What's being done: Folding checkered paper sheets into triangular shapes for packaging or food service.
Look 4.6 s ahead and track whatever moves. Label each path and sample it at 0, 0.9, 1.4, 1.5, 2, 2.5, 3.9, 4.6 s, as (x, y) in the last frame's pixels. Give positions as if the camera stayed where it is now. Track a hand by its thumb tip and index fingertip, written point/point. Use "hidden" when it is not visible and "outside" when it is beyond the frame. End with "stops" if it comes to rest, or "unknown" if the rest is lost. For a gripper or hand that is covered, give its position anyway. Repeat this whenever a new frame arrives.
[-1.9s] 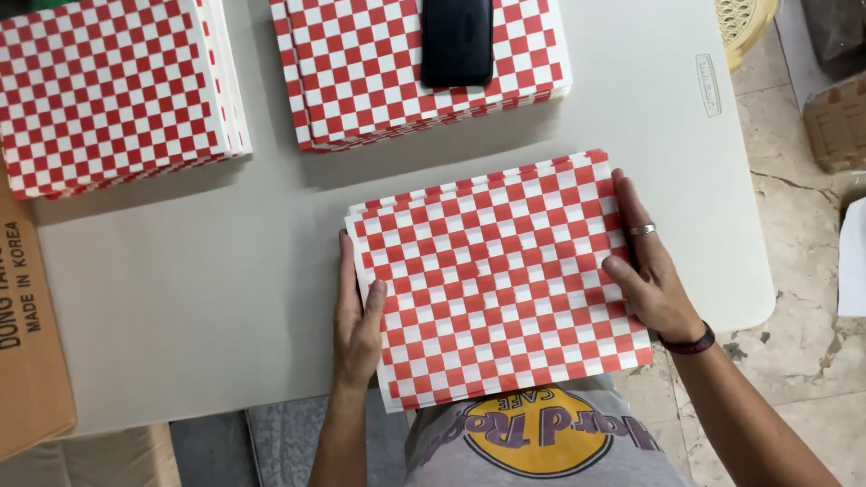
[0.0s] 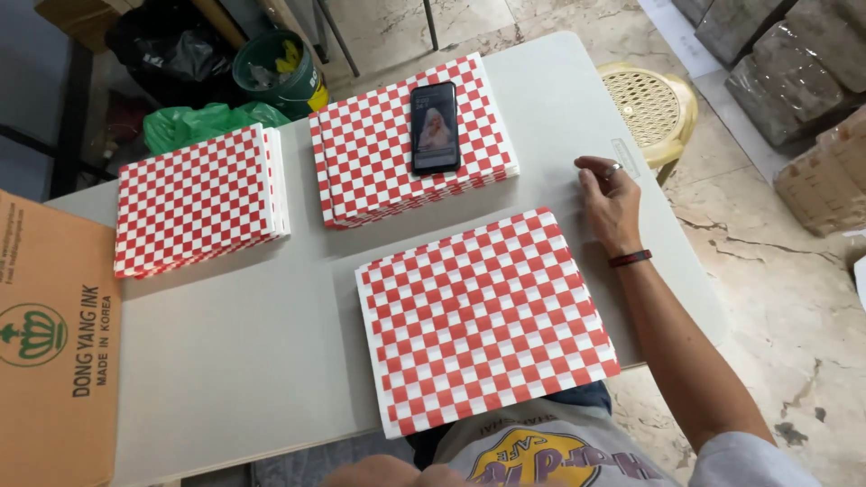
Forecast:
stack of red-and-white checkered paper sheets: (483, 321) (471, 305) (464, 296) (466, 298) (466, 298) (468, 302) (469, 298) (476, 301)
left hand: outside (520, 233)/(512, 209) (496, 215)/(510, 224) (503, 214)/(504, 247) (512, 236)/(509, 213) (518, 241)/(514, 224) (500, 226)/(500, 248) (513, 244)/(504, 234)
right hand: (586, 171)/(581, 158) (543, 256)/(540, 217) (580, 238)/(550, 209) (571, 240)/(542, 219) (571, 241)/(543, 211) (559, 249)/(533, 221) (578, 230)/(544, 217) (547, 235)/(546, 231)

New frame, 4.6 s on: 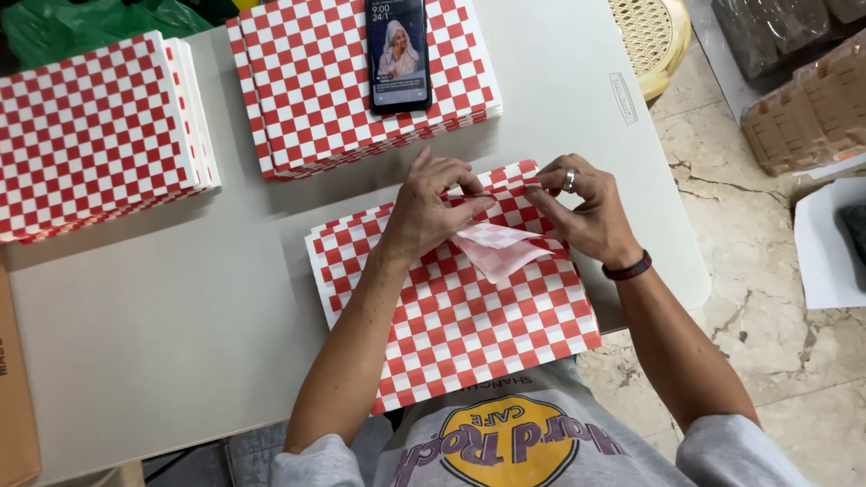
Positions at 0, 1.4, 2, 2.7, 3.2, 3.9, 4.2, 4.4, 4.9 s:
left hand: (489, 203)/(480, 191) (484, 201)/(487, 190) (469, 212)/(470, 230) (500, 207)/(493, 193) (488, 223)/(470, 234) (480, 222)/(476, 219) (488, 196)/(493, 176) (491, 186)/(488, 174) (471, 179)/(471, 217)
right hand: (530, 195)/(528, 190) (517, 185)/(525, 196) (525, 182)/(529, 195) (518, 185)/(533, 196) (525, 183)/(529, 189) (536, 180)/(536, 196) (520, 187)/(531, 198) (519, 201)/(523, 213) (543, 199)/(517, 174)

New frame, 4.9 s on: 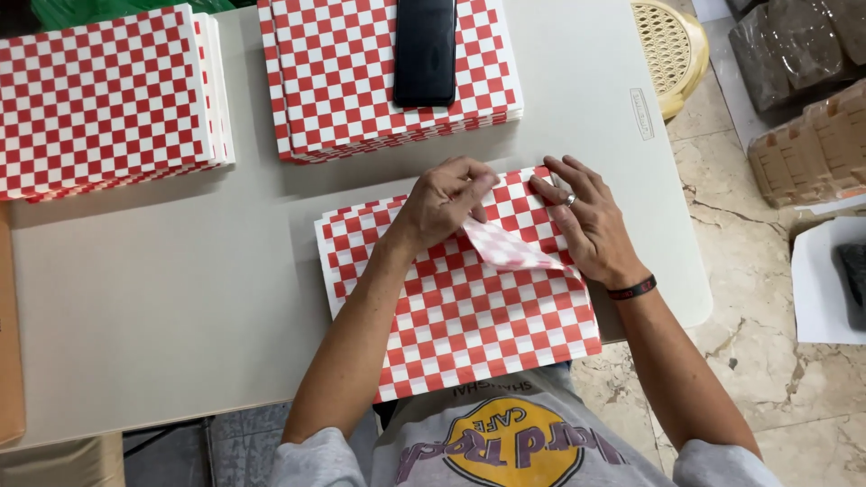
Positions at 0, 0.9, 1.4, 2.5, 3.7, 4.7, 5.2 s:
left hand: (489, 179)/(485, 217) (495, 208)/(489, 206) (503, 207)/(490, 209) (497, 198)/(493, 183) (499, 193)/(484, 219) (500, 203)/(480, 218) (497, 205)/(472, 233)
right hand: (559, 204)/(534, 178) (576, 198)/(540, 183) (568, 212)/(534, 178) (582, 201)/(541, 181) (571, 204)/(533, 182) (564, 209)/(526, 189) (550, 194)/(550, 157)

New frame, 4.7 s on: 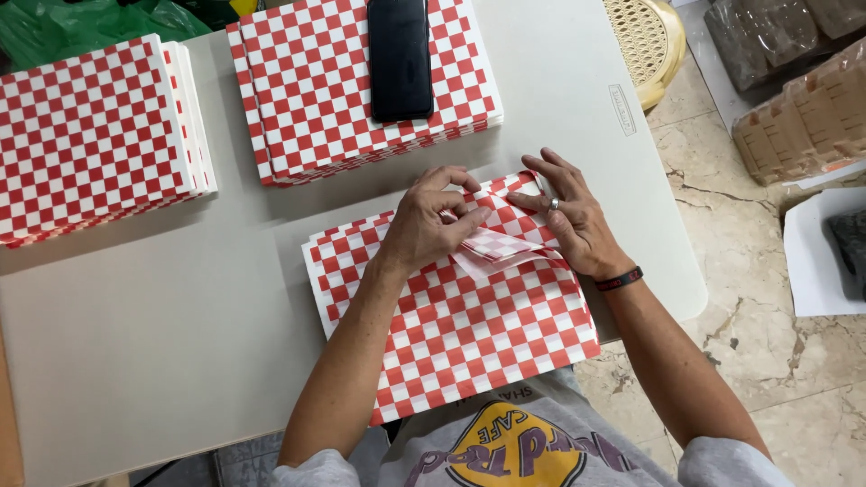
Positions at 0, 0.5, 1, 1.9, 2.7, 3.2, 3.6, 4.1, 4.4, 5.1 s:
left hand: (486, 212)/(467, 228) (482, 214)/(460, 243) (481, 222)/(459, 245) (480, 223)/(459, 245) (497, 228)/(474, 228) (499, 224)/(490, 224) (490, 217)/(493, 220) (494, 217)/(496, 218) (496, 216)/(495, 212) (485, 231)/(475, 229)
right hand: (549, 214)/(510, 196) (535, 198)/(532, 161) (518, 194)/(525, 188) (544, 247)/(530, 203) (497, 227)/(492, 210) (505, 220)/(494, 206) (521, 206)/(506, 200) (520, 201)/(505, 202) (518, 199)/(504, 203) (534, 206)/(509, 189)

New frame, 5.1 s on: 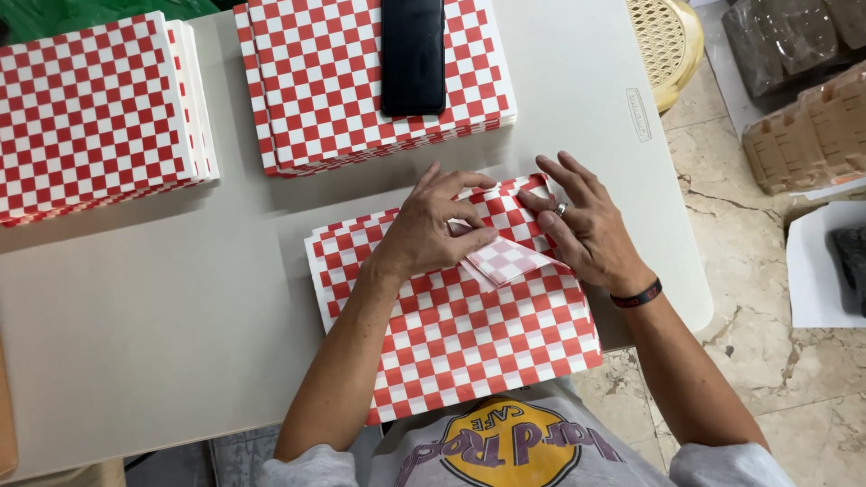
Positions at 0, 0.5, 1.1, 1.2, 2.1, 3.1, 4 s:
stack of red-and-white checkered paper sheets: (452, 299) (449, 302) (451, 301) (452, 304) (449, 299) (433, 312) (428, 304)
left hand: (493, 236)/(482, 232) (495, 224)/(488, 199) (488, 211)/(498, 206) (491, 212)/(501, 209) (492, 221)/(497, 209) (296, 296)/(278, 253) (469, 240)/(472, 237)
right hand: (544, 213)/(519, 193) (577, 206)/(551, 158) (567, 215)/(538, 202) (557, 211)/(537, 201) (543, 204)/(551, 228) (520, 225)/(522, 177) (546, 226)/(515, 199)

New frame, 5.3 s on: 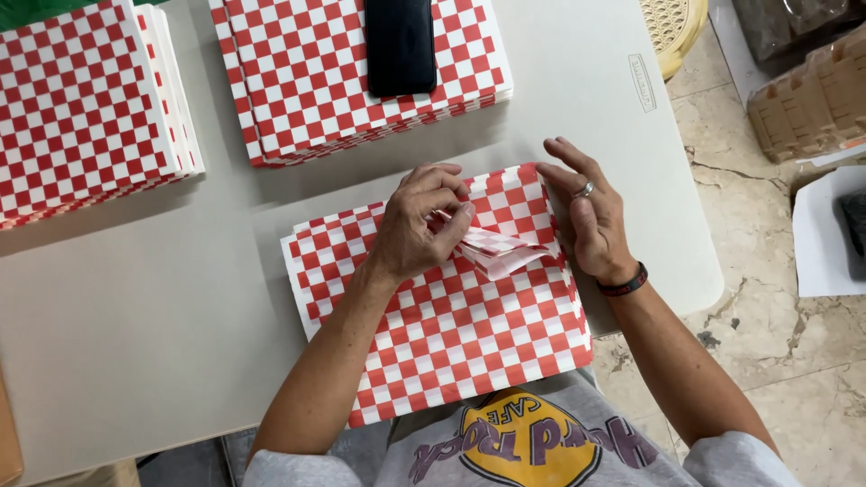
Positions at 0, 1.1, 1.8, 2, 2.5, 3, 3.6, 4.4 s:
left hand: (469, 209)/(458, 224) (470, 200)/(458, 238) (460, 191)/(458, 234) (478, 205)/(458, 227) (468, 194)/(459, 226) (481, 205)/(464, 211) (478, 199)/(458, 224) (486, 220)/(476, 212)
right hand: (582, 200)/(539, 164) (559, 203)/(519, 184) (558, 205)/(519, 181) (551, 206)/(512, 185) (559, 205)/(521, 182) (560, 214)/(520, 177) (544, 211)/(509, 187) (584, 211)/(548, 165)

